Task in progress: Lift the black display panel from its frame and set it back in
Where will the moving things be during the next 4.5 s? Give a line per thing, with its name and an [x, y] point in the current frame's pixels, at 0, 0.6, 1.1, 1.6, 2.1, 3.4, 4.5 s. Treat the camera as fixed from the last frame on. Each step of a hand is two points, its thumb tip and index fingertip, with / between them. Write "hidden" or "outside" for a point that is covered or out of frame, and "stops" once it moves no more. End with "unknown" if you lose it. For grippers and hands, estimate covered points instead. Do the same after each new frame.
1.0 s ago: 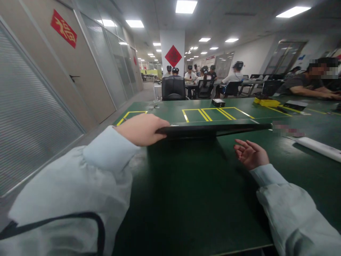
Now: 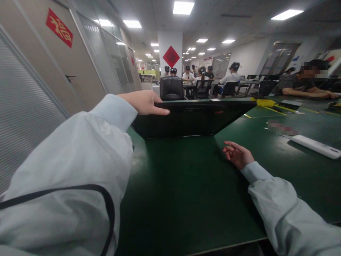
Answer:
black display panel: [188, 119] [188, 123] [183, 156] [180, 162] [182, 161] [183, 161] [181, 157]
black display frame with green circuit strip: [191, 104] [193, 110] [186, 181] [186, 195] [189, 196] [191, 193] [191, 193]
left hand: [168, 114]/[161, 115] [168, 118]/[160, 119] [161, 187]/[165, 174] [161, 205]/[165, 185] [165, 206]/[166, 186] [132, 168]/[139, 159] [137, 163]/[142, 159]
right hand: [230, 144]/[225, 143] [238, 140]/[231, 140] [231, 146]/[227, 146] [225, 153]/[222, 149] [224, 159]/[219, 151] [226, 156]/[221, 152] [227, 156]/[223, 150]

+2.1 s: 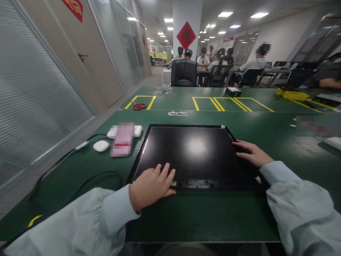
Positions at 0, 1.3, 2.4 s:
left hand: [171, 191]/[173, 172] [141, 152]/[148, 143] [147, 147]/[150, 143]

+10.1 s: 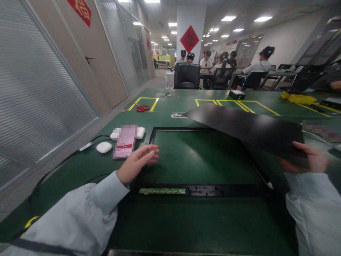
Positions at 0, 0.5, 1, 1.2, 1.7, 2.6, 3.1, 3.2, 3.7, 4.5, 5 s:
black display panel: hidden [209, 148] [190, 148] [190, 149] [190, 151] [189, 152] [193, 155] [193, 155] [194, 152] stops
left hand: [156, 152]/[157, 148] [148, 146]/[154, 140] [144, 148]/[147, 138] [143, 149]/[147, 141] [146, 150]/[148, 142] [147, 151]/[150, 141] [152, 150]/[154, 147] [153, 150]/[154, 148] [147, 151]/[151, 140] [149, 151]/[152, 137] [151, 152]/[154, 139]

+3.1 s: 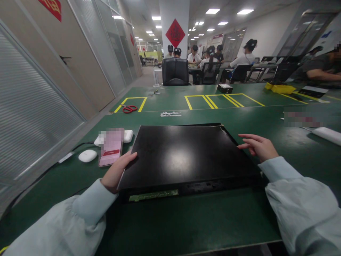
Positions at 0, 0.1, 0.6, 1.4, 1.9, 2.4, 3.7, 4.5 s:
left hand: [141, 154]/[143, 150] [141, 153]/[143, 151] [135, 156]/[139, 143] [136, 155]/[140, 140] [139, 156]/[142, 141] [140, 157]/[142, 142] [143, 157]/[143, 142] [145, 158]/[146, 143]

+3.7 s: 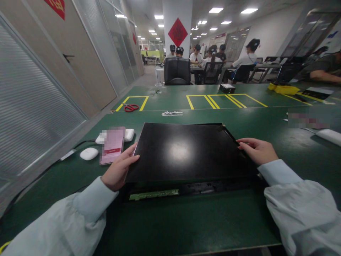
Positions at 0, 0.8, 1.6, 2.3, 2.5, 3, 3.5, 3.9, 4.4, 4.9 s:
left hand: [143, 156]/[144, 141] [146, 157]/[147, 142] [146, 158]/[147, 144] [145, 158]/[146, 145] [145, 158]/[146, 144] [144, 158]/[143, 143] [145, 157]/[142, 144] [145, 159]/[144, 146] [143, 161]/[143, 148] [147, 164]/[145, 153]

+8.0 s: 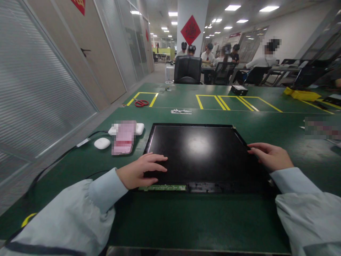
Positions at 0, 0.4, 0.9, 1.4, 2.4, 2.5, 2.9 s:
left hand: [155, 179]/[166, 172] [158, 174]/[165, 164] [154, 160]/[154, 150] [145, 155]/[152, 146] [148, 149]/[144, 137] stops

